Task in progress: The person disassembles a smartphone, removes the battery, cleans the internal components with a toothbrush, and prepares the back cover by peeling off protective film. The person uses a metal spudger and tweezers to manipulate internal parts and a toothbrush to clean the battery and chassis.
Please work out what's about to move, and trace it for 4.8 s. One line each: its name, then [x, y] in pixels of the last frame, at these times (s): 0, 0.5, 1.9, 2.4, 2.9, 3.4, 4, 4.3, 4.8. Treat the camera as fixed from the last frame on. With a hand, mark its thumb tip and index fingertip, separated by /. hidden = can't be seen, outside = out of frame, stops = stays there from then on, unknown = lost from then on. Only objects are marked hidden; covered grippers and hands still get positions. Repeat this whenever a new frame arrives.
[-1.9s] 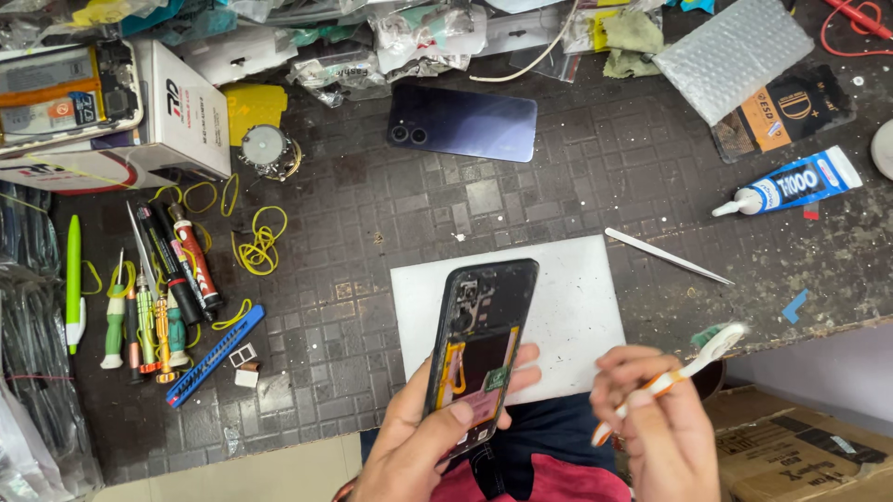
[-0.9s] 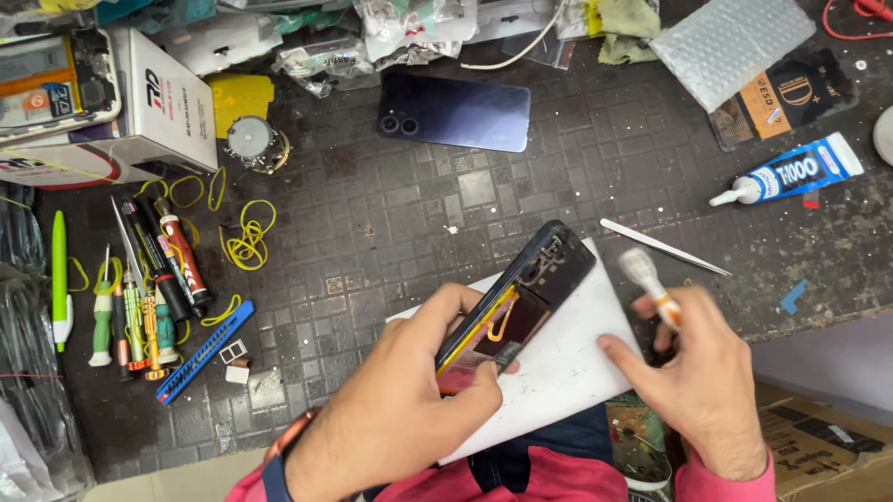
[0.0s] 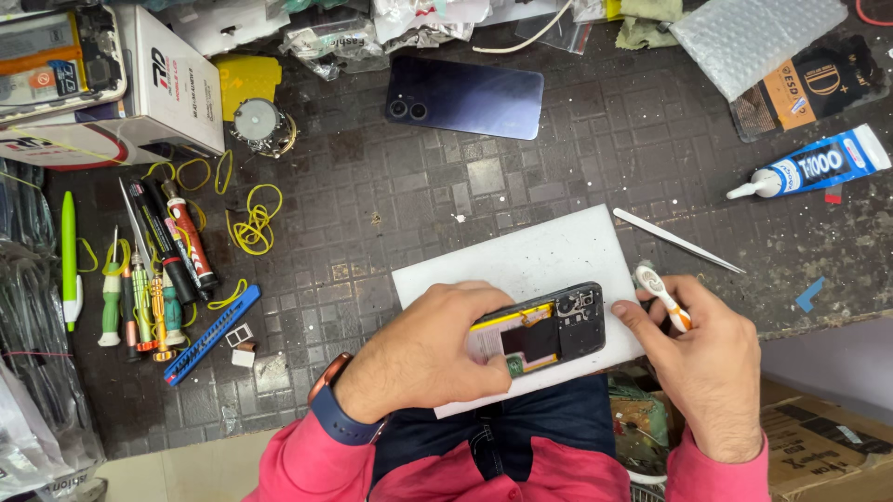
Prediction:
opened black smartphone body: [516, 339] [512, 328] [510, 313] stops
dark blue phone back cover: [465, 98] [465, 98] [514, 111] [521, 290] [537, 370] [525, 383] [526, 405] [533, 406] [528, 422]
orange and white toothbrush: [677, 314] [674, 319] [653, 316] [663, 323] [677, 328] [697, 304] [648, 194] [651, 205] [651, 205]
metal tweezers: [677, 240] [677, 240] [677, 240] [677, 240] [677, 240] [677, 240] [697, 165] [722, 164] [722, 164]
left hand: [503, 370]/[514, 319] [515, 396]/[516, 279] [473, 109]/[487, 84] [515, 267]/[540, 258] [533, 369]/[550, 366] [523, 384]/[533, 380] [527, 404]/[535, 392] [532, 408]/[539, 398] [541, 414]/[522, 399]
right hand: [621, 307]/[649, 291] [618, 303]/[647, 291] [622, 303]/[647, 291] [624, 305]/[651, 296] [623, 306]/[656, 297] [655, 304]/[674, 285] [655, 219]/[659, 189] [633, 301]/[635, 275] [596, 362]/[595, 348]

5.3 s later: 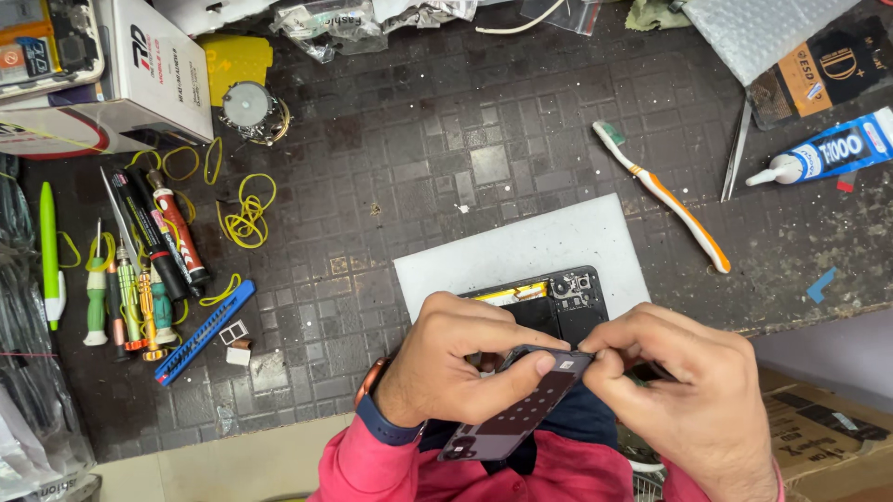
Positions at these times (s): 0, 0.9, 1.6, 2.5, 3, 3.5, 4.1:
dark blue phone back cover: [523, 406] [561, 407] [564, 414] [558, 421] [554, 414] [556, 398] [622, 398]
left hand: [544, 361]/[559, 343] [525, 349]/[542, 343] [524, 368]/[520, 361] [521, 357]/[514, 353] [519, 350]/[513, 344] [537, 349]/[525, 332] [581, 358]/[575, 343]
right hand: [603, 356]/[604, 346] [603, 381]/[605, 359] [603, 393]/[607, 364] [597, 391]/[599, 369] [599, 387]/[606, 377] [596, 390]/[622, 389] [645, 452]/[666, 402]

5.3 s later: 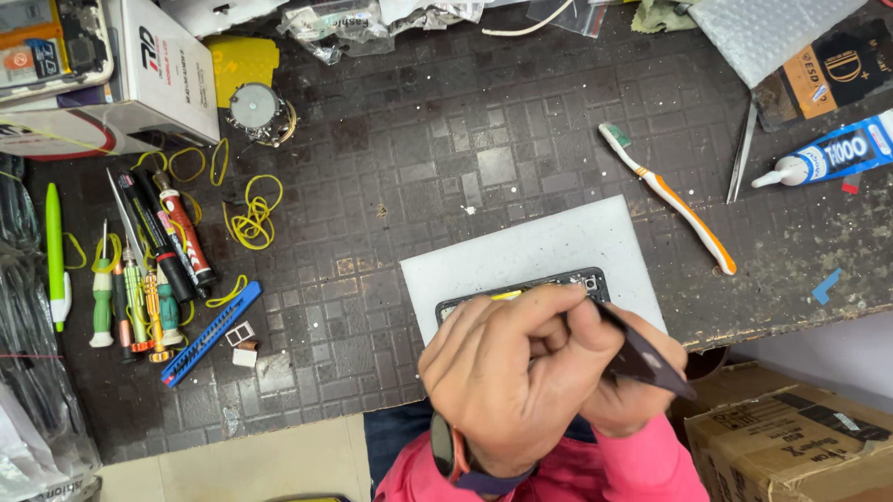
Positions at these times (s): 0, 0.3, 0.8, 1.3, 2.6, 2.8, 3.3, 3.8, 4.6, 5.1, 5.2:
dark blue phone back cover: [639, 351] [650, 344] [637, 316] [640, 302] [685, 258] [680, 269] [656, 281] [663, 275] [639, 280] stops
left hand: [592, 300]/[562, 295] [597, 282]/[572, 278] [594, 277]/[561, 266] [597, 275]/[574, 258] [439, 280]/[413, 271] [486, 289]/[474, 275] [556, 317]/[542, 315] [556, 311]/[547, 314] [456, 308]/[455, 335] [551, 330]/[538, 323] [551, 326]/[539, 321]
right hand: [556, 340]/[587, 318] [577, 326]/[586, 303] [579, 308]/[604, 280] [575, 292]/[626, 268] [701, 273]/[682, 237] [689, 285]/[681, 249] [656, 293]/[663, 259] [660, 290]/[663, 260] [646, 290]/[639, 263] [641, 293]/[639, 264] [638, 293]/[636, 269]

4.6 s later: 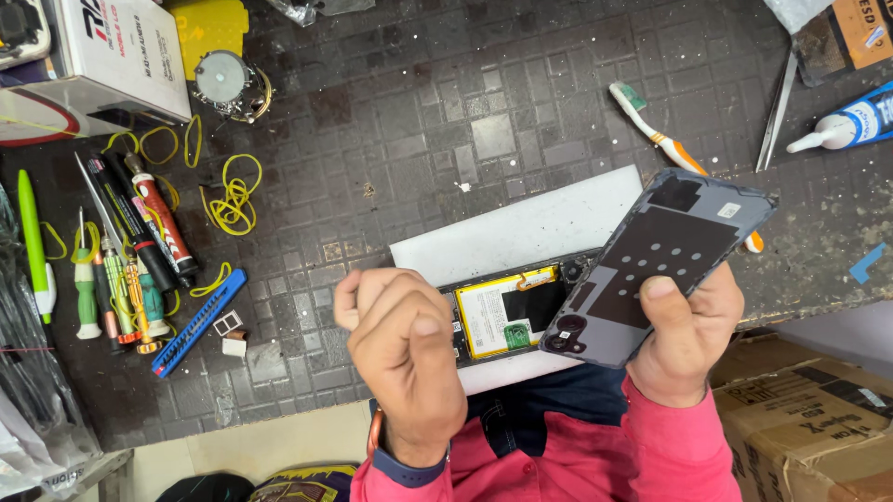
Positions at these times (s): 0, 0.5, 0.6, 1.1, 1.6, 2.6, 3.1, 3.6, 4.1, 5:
dark blue phone back cover: [656, 268] [659, 266] [656, 267] [651, 276] [652, 272] [652, 270] [638, 280] [641, 274] stops
left hand: [445, 305]/[446, 332] [553, 326]/[538, 319] [553, 321]/[540, 316] [552, 320]/[541, 311] [551, 314]/[539, 311] [559, 324]/[539, 322] [550, 324]/[538, 315] [535, 310]/[530, 299] [546, 315]/[537, 315] [552, 312]/[537, 319]
right hand: [663, 280]/[657, 248] [657, 283]/[657, 249] [653, 283]/[653, 254] [649, 287]/[648, 261] [649, 287]/[649, 257] [647, 286]/[642, 260] [638, 291]/[633, 273] [642, 288]/[639, 265] [638, 290]/[633, 269] [646, 291]/[639, 263]

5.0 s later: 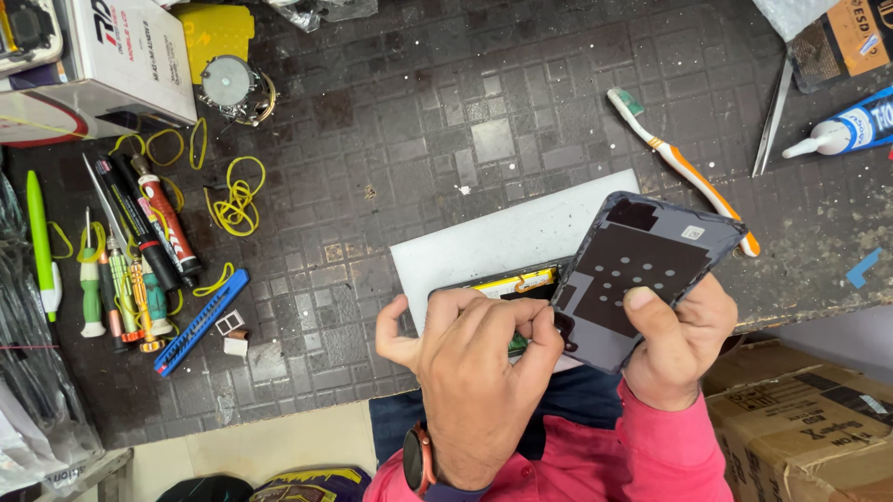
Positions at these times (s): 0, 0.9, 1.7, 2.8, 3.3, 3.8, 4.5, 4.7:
dark blue phone back cover: [643, 279] [632, 281] [636, 280] [593, 310] [607, 330] [590, 317] [575, 312] [576, 316]
left hand: [550, 312]/[536, 318] [469, 319]/[468, 329] [546, 323]/[529, 314] [540, 270]/[534, 270] [558, 284]/[550, 259] [580, 279]/[553, 290] [568, 291]/[561, 279] [575, 300]/[566, 285]
right hand: [644, 293]/[637, 265] [642, 291]/[629, 267] [642, 294]/[631, 267] [608, 323]/[590, 303] [615, 321]/[594, 290] [653, 316]/[602, 287] [627, 278]/[631, 275] [628, 272]/[631, 272]

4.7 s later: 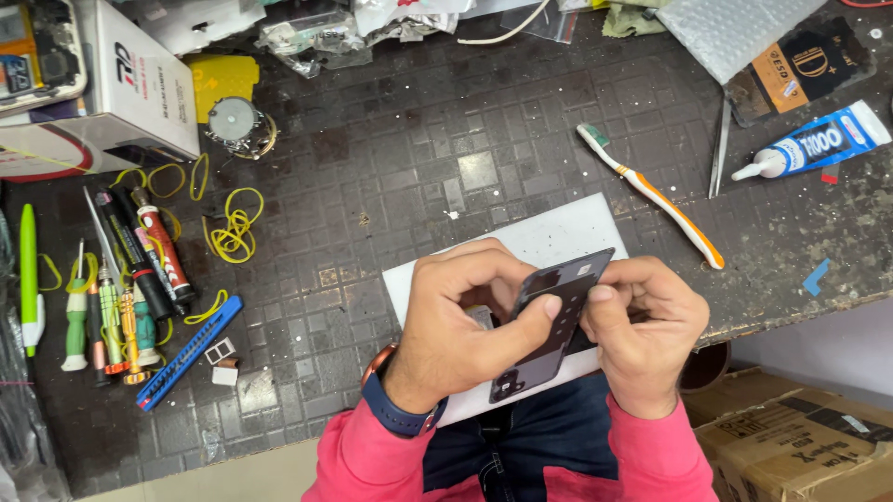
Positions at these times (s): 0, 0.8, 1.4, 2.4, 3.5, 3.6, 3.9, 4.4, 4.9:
dark blue phone back cover: [553, 323] [532, 331] [529, 330] [537, 335] [529, 334] [525, 332] [521, 324] [560, 359] [554, 374]
left hand: [550, 304]/[541, 292] [531, 291]/[506, 294] [528, 294]/[499, 294] [527, 287]/[493, 295] [509, 272]/[488, 290] [504, 272]/[481, 291] [496, 274]/[470, 294] [520, 369]/[509, 351] [539, 391]/[522, 378]
right hand: [596, 283]/[599, 283] [590, 279]/[586, 284] [580, 289]/[584, 296] [604, 294]/[583, 297] [658, 309]/[644, 299] [607, 342]/[625, 321] [580, 369]/[587, 366] [655, 344]/[647, 344] [654, 358]/[656, 359]

